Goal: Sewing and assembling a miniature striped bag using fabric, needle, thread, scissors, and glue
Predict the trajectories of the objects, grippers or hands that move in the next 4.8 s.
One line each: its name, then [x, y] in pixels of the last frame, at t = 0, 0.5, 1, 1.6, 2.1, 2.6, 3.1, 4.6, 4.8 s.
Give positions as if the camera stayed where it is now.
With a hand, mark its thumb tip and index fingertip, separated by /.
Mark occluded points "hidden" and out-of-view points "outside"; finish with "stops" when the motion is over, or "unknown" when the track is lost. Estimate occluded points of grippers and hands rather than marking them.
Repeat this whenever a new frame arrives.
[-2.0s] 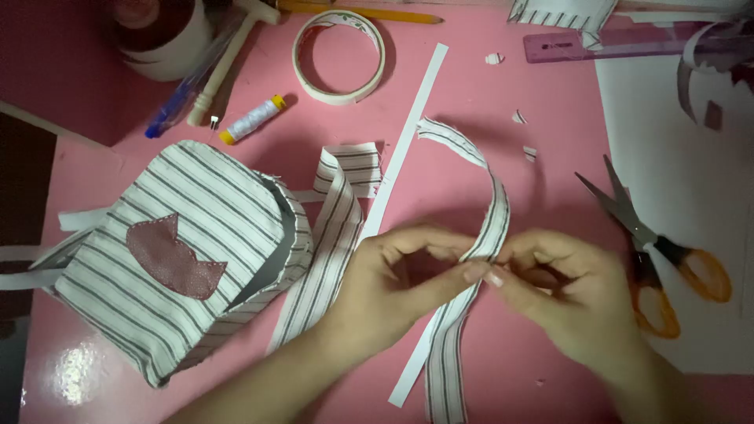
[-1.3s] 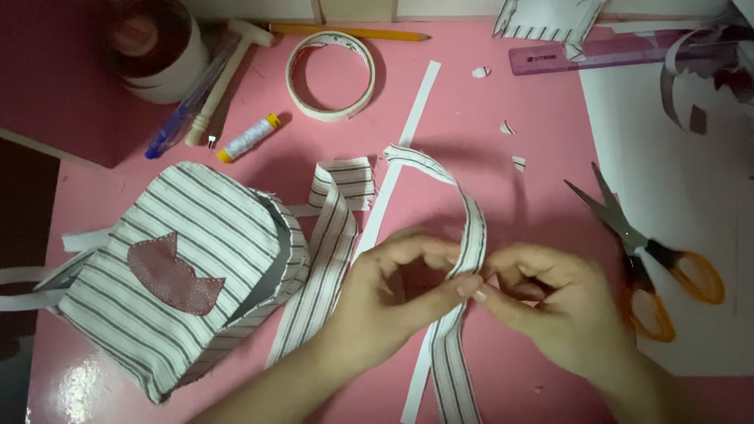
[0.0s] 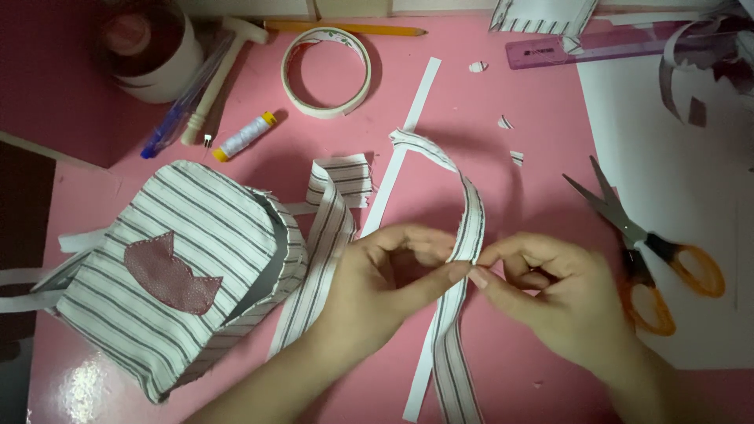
striped fabric strap: [462, 265] [457, 263] [447, 261] [458, 269] [463, 281] [471, 288] [471, 288] [444, 261] [445, 260]
sewing needle with white thread: hidden [478, 256] [475, 248] [480, 264] [486, 277] hidden hidden [555, 254] [549, 267]
left hand: [460, 274]/[453, 247] [452, 270]/[446, 251] [443, 257]/[443, 249] [456, 275]/[454, 268] [464, 292]/[455, 285] [465, 303]/[467, 293] [467, 300]/[468, 293] [443, 252]/[439, 254] [445, 254]/[440, 256]
right hand: [477, 277]/[478, 271] [482, 270]/[489, 266] [496, 259]/[494, 255] [490, 260]/[487, 263] [486, 271]/[490, 275] [486, 276]/[481, 282] [477, 277]/[485, 285] [613, 284]/[639, 313] [607, 242]/[576, 300]

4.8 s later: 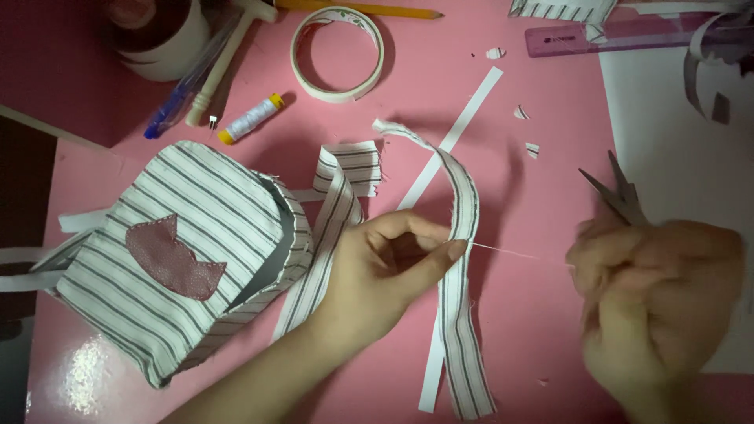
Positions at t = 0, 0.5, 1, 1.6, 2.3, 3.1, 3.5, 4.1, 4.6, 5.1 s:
striped fabric strap: [458, 253] [457, 252] [464, 250] [483, 266] [469, 265] [461, 261] [465, 263] [488, 263] [526, 276] [519, 265]
sewing needle with white thread: [570, 264] [480, 256] [484, 252] hidden hidden [516, 226] [552, 220] hidden hidden hidden
left hand: [458, 247]/[453, 249] [457, 248]/[455, 244] [461, 254]/[462, 246] [451, 259]/[476, 258] [462, 267]/[468, 252] [455, 264]/[458, 249] [460, 263]/[464, 250] [483, 280]/[480, 243] [515, 336]/[509, 328] [466, 325]/[403, 340]
right hand: [639, 239]/[597, 299] [499, 281]/[493, 272] [504, 275]/[502, 269] [492, 276]/[483, 264] [495, 262]/[494, 254] [536, 221]/[523, 223] [632, 191]/[616, 160] [498, 261]/[503, 274] [559, 237]/[568, 254] [527, 239]/[552, 265]

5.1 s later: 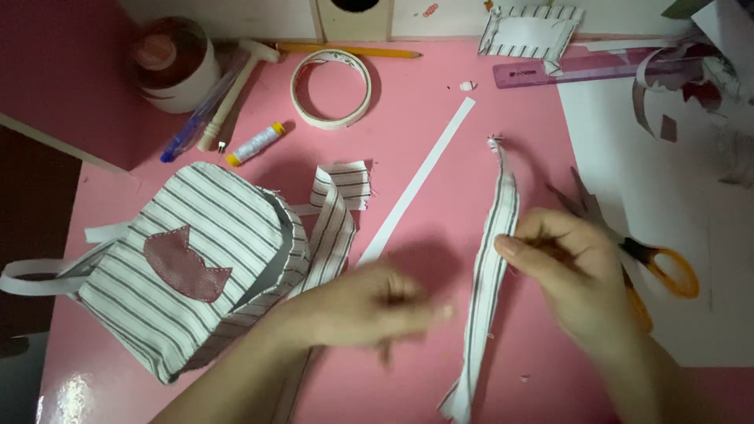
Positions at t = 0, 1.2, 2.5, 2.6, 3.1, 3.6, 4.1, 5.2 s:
striped fabric strap: [492, 265] [469, 275] [455, 260] [454, 260] [454, 264] [447, 260] [438, 257] [444, 265]
sewing needle with white thread: hidden hidden hidden hidden hidden [465, 263] [463, 241] [466, 265]
left hand: [446, 316]/[393, 332] [463, 292]/[462, 286] [448, 260]/[444, 259] [447, 260]/[443, 260] [455, 269]/[445, 264] [446, 261]/[450, 261] [438, 254]/[436, 255] [448, 268]/[443, 264]
right hand: [498, 242]/[521, 263] [475, 263]/[483, 278] [470, 270]/[473, 266] [468, 270]/[471, 267] [467, 276]/[469, 273] [468, 271]/[471, 266] [486, 245]/[487, 245] [471, 261]/[470, 264]

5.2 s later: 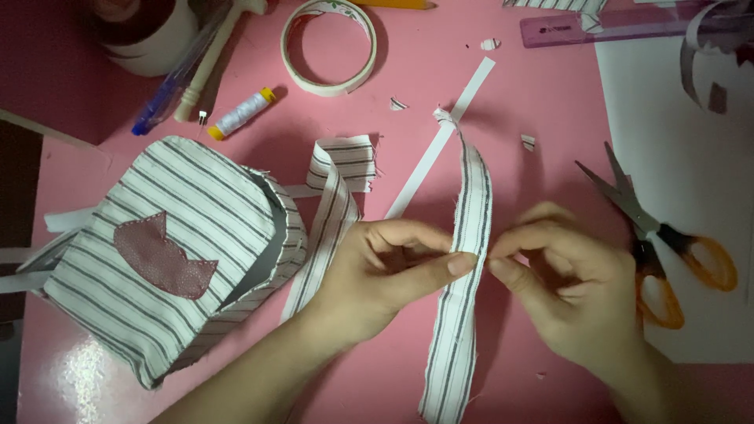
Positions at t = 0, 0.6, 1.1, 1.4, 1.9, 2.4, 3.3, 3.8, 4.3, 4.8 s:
striped fabric strap: [464, 261] [475, 267] [461, 252] [461, 250] [461, 250] [456, 249] [461, 251] [435, 243] [447, 236] [452, 243]
sewing needle with white thread: [488, 259] [497, 264] [479, 246] [478, 244] [479, 244] [476, 240] [479, 245] [481, 226] [480, 211] [487, 210]
left hand: [468, 265]/[463, 260] [475, 273]/[477, 266] [461, 249]/[465, 252] [460, 247]/[462, 255] [462, 247]/[464, 254] [456, 245]/[458, 246] [465, 254]/[458, 254] [436, 229]/[431, 231] [452, 239]/[445, 244] [454, 242]/[446, 250]
right hand: [494, 255]/[493, 258] [485, 268]/[486, 265] [485, 250]/[473, 241] [484, 247]/[474, 239] [483, 246]/[472, 241] [477, 257]/[470, 233] [482, 255]/[478, 249] [488, 239]/[488, 213] [489, 228]/[494, 196] [491, 226]/[491, 202]

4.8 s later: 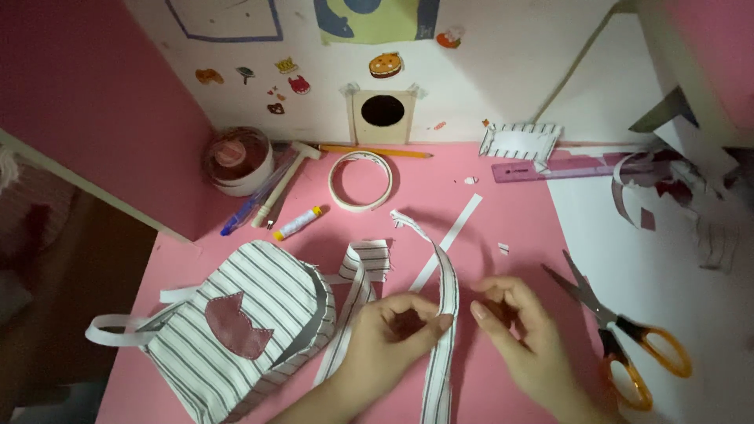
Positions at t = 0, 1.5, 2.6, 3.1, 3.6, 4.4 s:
sewing needle with white thread: [474, 298] [472, 335] [501, 324] [457, 317] [459, 318] [463, 332]
left hand: [448, 320]/[443, 326] [454, 327]/[452, 329] [440, 306]/[436, 317] [440, 306]/[439, 316] [442, 310]/[442, 315] [447, 335]/[457, 317]
right hand: [477, 310]/[477, 292] [485, 324]/[478, 331] [523, 303]/[523, 303] [470, 329]/[467, 328] [472, 332]/[468, 326] [468, 342]/[470, 350]

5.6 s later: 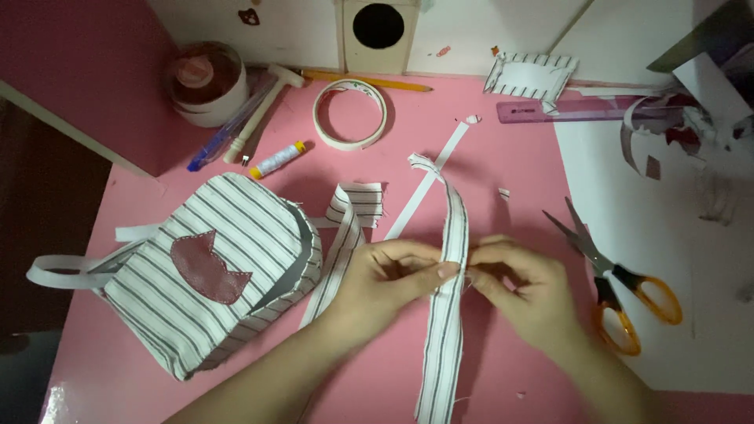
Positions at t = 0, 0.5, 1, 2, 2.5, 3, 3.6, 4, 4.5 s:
striped fabric strap: [450, 277] [448, 276] [450, 271] [450, 271] [442, 264] [441, 260] [451, 270] stops
sewing needle with white thread: [468, 266] [476, 261] [517, 223] hidden hidden hidden hidden hidden hidden
left hand: [451, 272]/[453, 264] [448, 273]/[453, 262] [451, 270]/[446, 266] [451, 267]/[450, 268] [440, 255]/[436, 257] [441, 254]/[436, 260] [451, 270]/[453, 265] stops
right hand: [469, 272]/[466, 262] [481, 265]/[475, 264] [540, 218]/[530, 214] [456, 284]/[467, 281] [452, 299]/[461, 300] [466, 269]/[463, 264] [455, 286]/[463, 290] [461, 284]/[468, 287] [469, 277]/[470, 278]

